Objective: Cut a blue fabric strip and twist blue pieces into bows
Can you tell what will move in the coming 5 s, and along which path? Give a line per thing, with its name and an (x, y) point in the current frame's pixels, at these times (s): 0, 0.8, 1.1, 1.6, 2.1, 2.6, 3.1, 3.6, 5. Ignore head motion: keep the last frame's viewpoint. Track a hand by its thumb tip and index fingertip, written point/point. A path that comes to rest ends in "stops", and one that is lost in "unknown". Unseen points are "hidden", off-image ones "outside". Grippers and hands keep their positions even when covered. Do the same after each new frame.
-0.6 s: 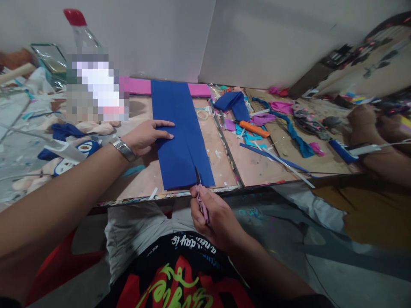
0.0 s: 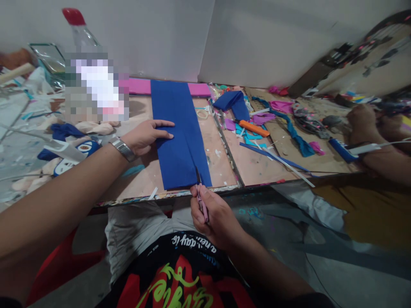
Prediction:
blue fabric sheet: (178, 135) (178, 135) (178, 134) (178, 135) (179, 135) (179, 135) (180, 135) (184, 136) (185, 139)
pink thread snips: (201, 197) (200, 197) (199, 196) (200, 194) (200, 190) (199, 190) (201, 188) stops
left hand: (175, 137)/(177, 124) (175, 137)/(177, 124) (175, 137)/(176, 125) (174, 138)/(177, 126) (175, 138)/(177, 126) (175, 138)/(177, 126) (177, 139)/(179, 126) (179, 143)/(182, 129) (181, 146)/(184, 131)
right hand: (198, 183)/(191, 194) (198, 184)/(191, 194) (196, 184)/(191, 194) (200, 181)/(189, 192) (199, 182)/(188, 192) (199, 181)/(188, 192) (201, 179)/(189, 190) (207, 176)/(191, 192) (204, 177)/(195, 194)

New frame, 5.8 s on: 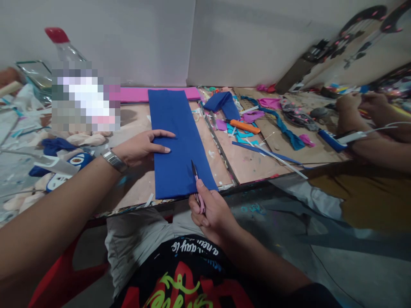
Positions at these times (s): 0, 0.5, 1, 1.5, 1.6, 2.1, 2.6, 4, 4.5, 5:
blue fabric sheet: (178, 144) (180, 145) (180, 145) (180, 146) (181, 146) (181, 147) (182, 147) (182, 150) (184, 151) (184, 153)
pink thread snips: (197, 187) (196, 181) (196, 183) (197, 180) (197, 179) (196, 176) (196, 176) (195, 171) (196, 171) (200, 170)
left hand: (173, 152)/(176, 136) (174, 153)/(177, 137) (174, 153)/(177, 137) (175, 154)/(178, 138) (175, 154)/(178, 138) (176, 155)/(179, 139) (176, 155)/(180, 139) (177, 158)/(183, 142) (178, 151)/(179, 138) (179, 157)/(183, 140)
right hand: (196, 177)/(199, 204) (195, 171)/(196, 196) (193, 172)/(194, 195) (193, 170)/(196, 192) (193, 169)/(195, 187) (192, 169)/(192, 173) (191, 168)/(196, 179) (192, 162)/(190, 158) (195, 163)/(188, 159) (200, 163)/(190, 158)

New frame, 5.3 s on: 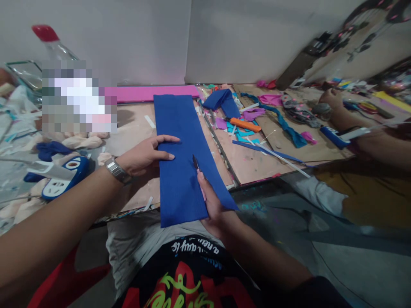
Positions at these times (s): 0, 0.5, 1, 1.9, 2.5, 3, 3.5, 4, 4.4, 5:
blue fabric sheet: (184, 155) (184, 155) (184, 155) (184, 155) (185, 159) (186, 159) (187, 163) stops

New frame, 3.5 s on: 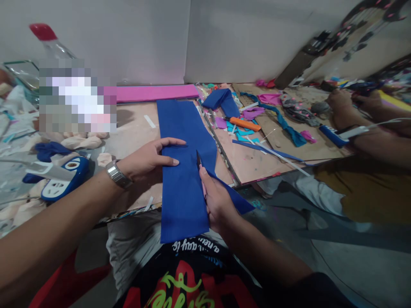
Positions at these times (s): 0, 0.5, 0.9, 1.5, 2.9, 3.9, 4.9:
left hand: (183, 163)/(186, 144) (183, 164)/(187, 145) (183, 164)/(187, 144) (182, 155)/(181, 141) (181, 161)/(185, 140) (181, 159)/(184, 138) (183, 162)/(186, 141)

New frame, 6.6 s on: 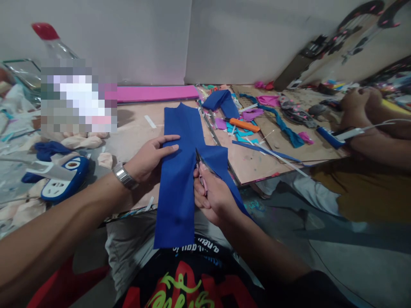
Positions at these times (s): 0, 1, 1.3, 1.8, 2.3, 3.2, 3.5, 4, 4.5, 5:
left hand: (184, 149)/(182, 136) (186, 156)/(184, 140) (184, 154)/(184, 139) (183, 156)/(183, 139) (183, 157)/(184, 141) (179, 149)/(177, 134) (180, 151)/(180, 135) (183, 154)/(182, 138) (180, 150)/(179, 133) (180, 150)/(180, 135)

